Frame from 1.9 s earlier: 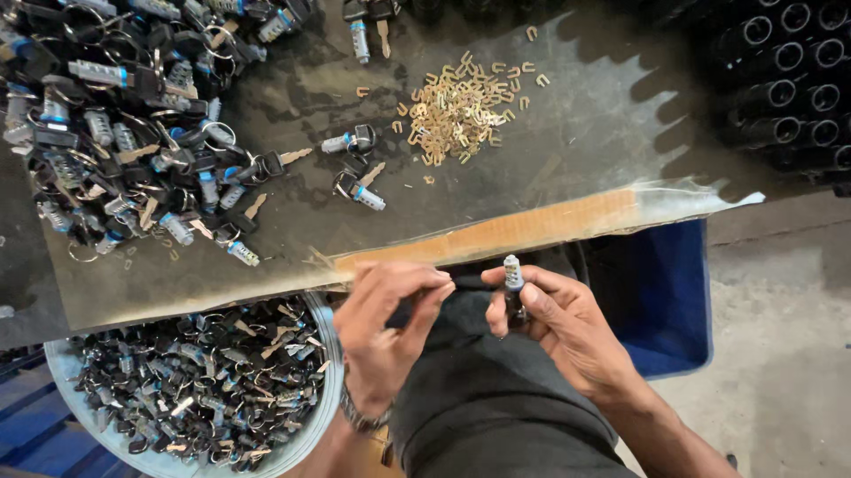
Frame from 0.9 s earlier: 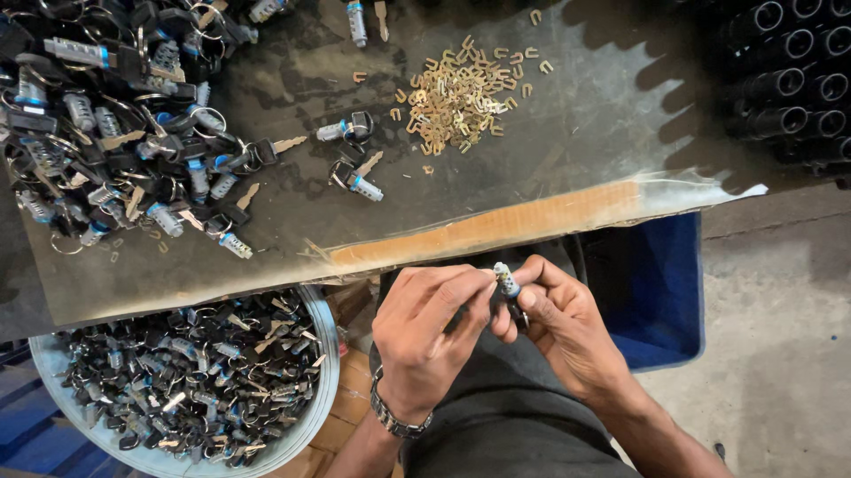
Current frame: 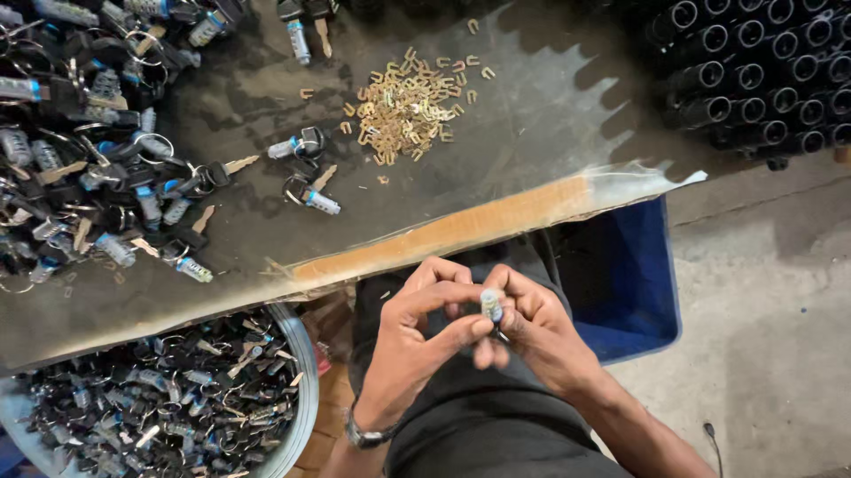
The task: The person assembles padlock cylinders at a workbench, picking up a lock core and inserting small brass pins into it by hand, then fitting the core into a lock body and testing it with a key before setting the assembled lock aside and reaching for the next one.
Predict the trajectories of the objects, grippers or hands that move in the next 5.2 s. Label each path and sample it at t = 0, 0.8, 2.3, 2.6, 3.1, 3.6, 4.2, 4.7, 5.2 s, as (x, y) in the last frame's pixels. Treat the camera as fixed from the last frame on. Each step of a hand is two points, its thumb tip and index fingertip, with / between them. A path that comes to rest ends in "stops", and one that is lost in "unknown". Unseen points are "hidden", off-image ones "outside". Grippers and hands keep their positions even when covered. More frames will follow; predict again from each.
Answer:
lock core with blue ring and keys: (314, 198) (314, 198) (314, 198) (314, 198) (314, 198) (445, 280) (527, 308) (488, 282) (477, 280)
black cylindrical lock body: hidden hidden (551, 314) (532, 320) hidden hidden hidden hidden hidden
left hand: (486, 329)/(487, 301) (457, 320)/(491, 307) (487, 323)/(484, 334) (494, 337)/(485, 335) (315, 236)/(325, 199) (435, 291)/(423, 257) (427, 217)/(412, 161) (427, 267)/(406, 223) (416, 284)/(414, 263)
right hand: (502, 305)/(486, 308) (690, 115)/(747, 104) (548, 298)/(556, 294) (517, 292)/(526, 304) (633, 277)/(644, 269) (443, 318)/(455, 251) (494, 317)/(486, 313) (498, 282)/(475, 280) (489, 286)/(477, 278)

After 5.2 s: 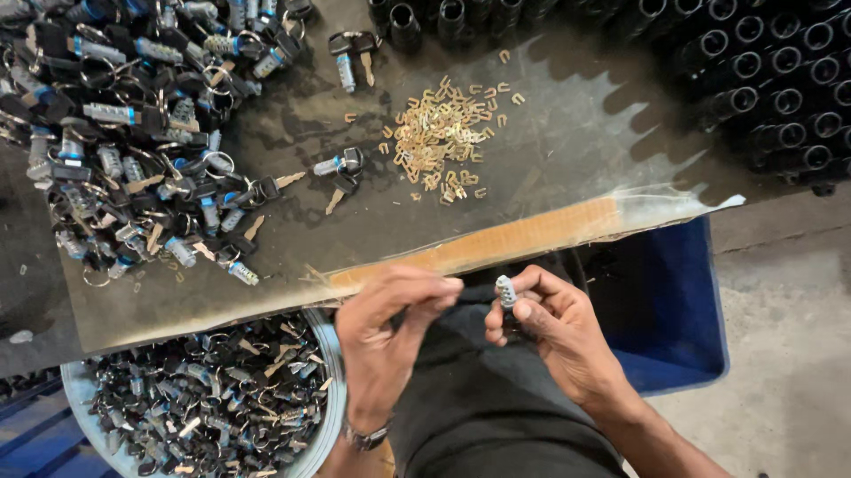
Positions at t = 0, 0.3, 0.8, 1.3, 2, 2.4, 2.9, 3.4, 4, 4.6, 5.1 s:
lock core with blue ring and keys: (507, 297) (506, 304) (502, 310) (501, 306) (492, 344) (472, 321) (472, 313) (457, 304) (508, 332) (512, 327) (531, 332)
black cylindrical lock body: hidden hidden hidden hidden hidden hidden (722, 44) (723, 169) (547, 322) (573, 320) (575, 325)
left hand: (447, 298)/(445, 277) (459, 293)/(461, 282) (474, 308)/(466, 294) (476, 309)/(465, 298) (492, 351)/(487, 328) (474, 330)/(468, 314) (471, 319)/(470, 305) (456, 312)/(471, 291) (487, 338)/(508, 343) (499, 338)/(496, 327) (532, 344)/(527, 322)
right hand: (519, 304)/(507, 296) (526, 298)/(514, 308) (520, 308)/(510, 312) (517, 310)/(509, 309) (543, 334)/(553, 307) (707, 91)/(766, 60) (707, 80)/(741, 66) (720, 183)/(738, 170) (572, 310)/(572, 297) (555, 293)/(570, 302) (555, 299)/(566, 316)

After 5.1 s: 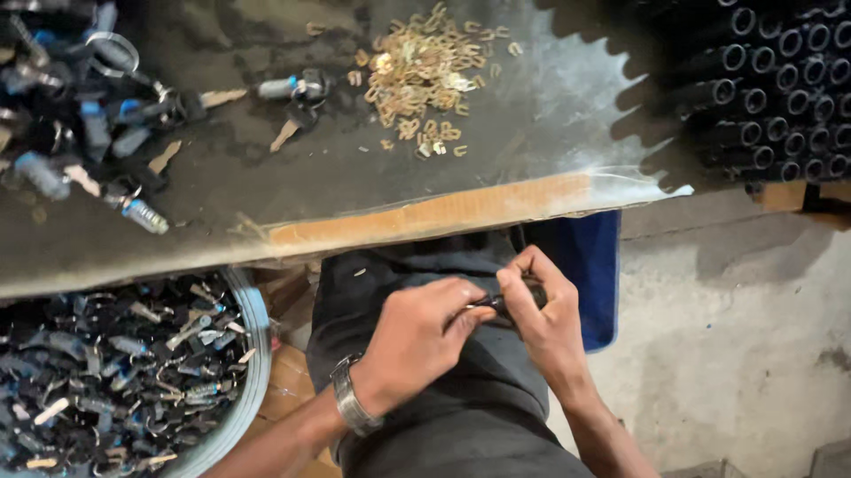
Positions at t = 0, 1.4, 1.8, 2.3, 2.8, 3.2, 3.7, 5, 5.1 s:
lock core with blue ring and keys: (289, 88) (302, 115) (426, 280) (478, 279) (461, 267) (456, 268) (461, 278) (467, 284) (467, 288)
left hand: (479, 316)/(475, 294) (303, 125)/(291, 102) (434, 297)/(427, 245) (415, 239)/(387, 185) (390, 247)/(391, 223) (414, 274)/(410, 262) (423, 276)/(420, 262) (445, 282)/(435, 269) (445, 294)/(438, 273)
right hand: (504, 272)/(511, 289) (430, 268)/(434, 251) (414, 300)/(401, 273) (469, 298)/(466, 274) (474, 265)/(451, 254) (478, 264)/(455, 270) (459, 296)/(489, 287) (461, 295)/(494, 302) (459, 303)/(492, 308)

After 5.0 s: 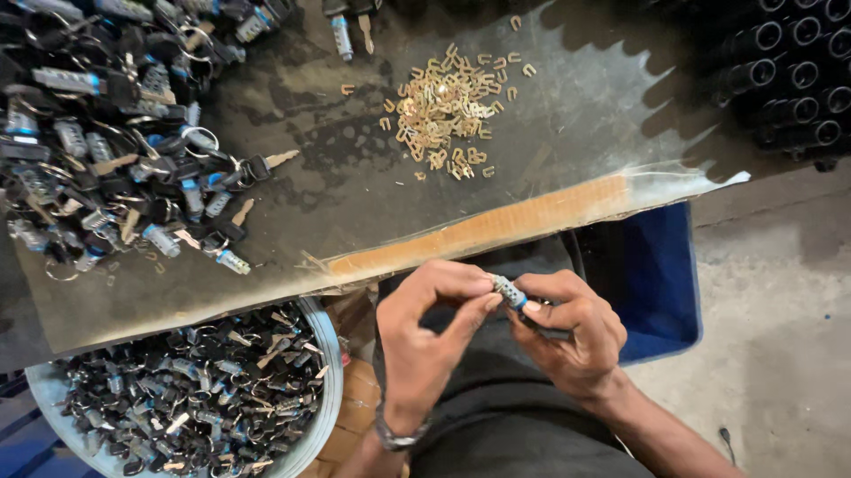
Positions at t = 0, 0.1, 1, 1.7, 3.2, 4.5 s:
lock core with blue ring and keys: (512, 295) (513, 299) (484, 304) (477, 291) (537, 317) hidden
lock core with blue ring and keys: (234, 175) (234, 175) (234, 175) (234, 175) (234, 175) (491, 266)
black cylindrical lock body: hidden hidden hidden (654, 287) (580, 308) hidden
left hand: (491, 294)/(479, 284) (493, 306)/(484, 286) (490, 314)/(482, 299) (463, 300)/(491, 278) (543, 331)/(538, 316) (477, 339)/(468, 307)
right hand: (509, 305)/(542, 311) (508, 313)/(540, 316) (760, 129)/(810, 128) (661, 314)/(682, 275) (567, 278)/(573, 297) (500, 261)/(442, 278)

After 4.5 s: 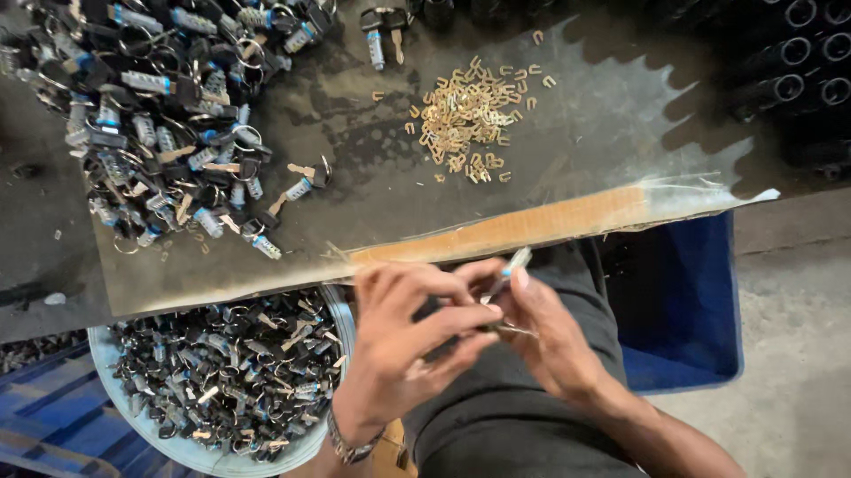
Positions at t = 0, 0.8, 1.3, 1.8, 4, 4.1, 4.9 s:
lock core with blue ring and keys: (511, 272) (554, 293) (536, 278) (534, 286) (462, 293) (458, 287) (513, 311)
black cylindrical lock body: hidden hidden hidden hidden (663, 19) (712, 73) (580, 302)
left hand: (490, 341)/(483, 308) (490, 277)/(493, 234) (507, 298)/(505, 283) (501, 290)/(499, 277) (463, 300)/(468, 295) (462, 296)/(471, 283) (501, 321)/(522, 335)
right hand: (521, 269)/(463, 281) (561, 301)/(527, 306) (555, 292)/(532, 282) (558, 283)/(522, 294) (638, 23)/(661, 3) (680, 96)/(708, 72) (616, 301)/(573, 275)

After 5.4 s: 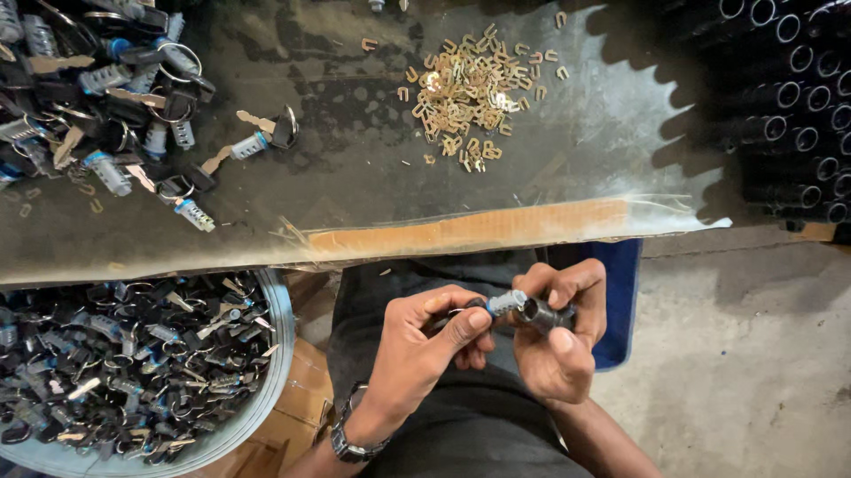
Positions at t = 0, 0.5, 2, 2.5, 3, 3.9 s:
lock core with blue ring and keys: (257, 142) (257, 142) (250, 131) (411, 278) (497, 289) (484, 275)
left hand: (482, 312)/(492, 315) (488, 318)/(480, 316) (260, 145)/(245, 119) (421, 283)/(400, 263) (457, 208)/(461, 152) (421, 255)/(422, 244)
right hand: (558, 332)/(561, 297) (554, 290)/(554, 297) (535, 295)/(529, 287) (445, 326)/(477, 260) (498, 306)/(479, 292) (476, 288)/(477, 277)

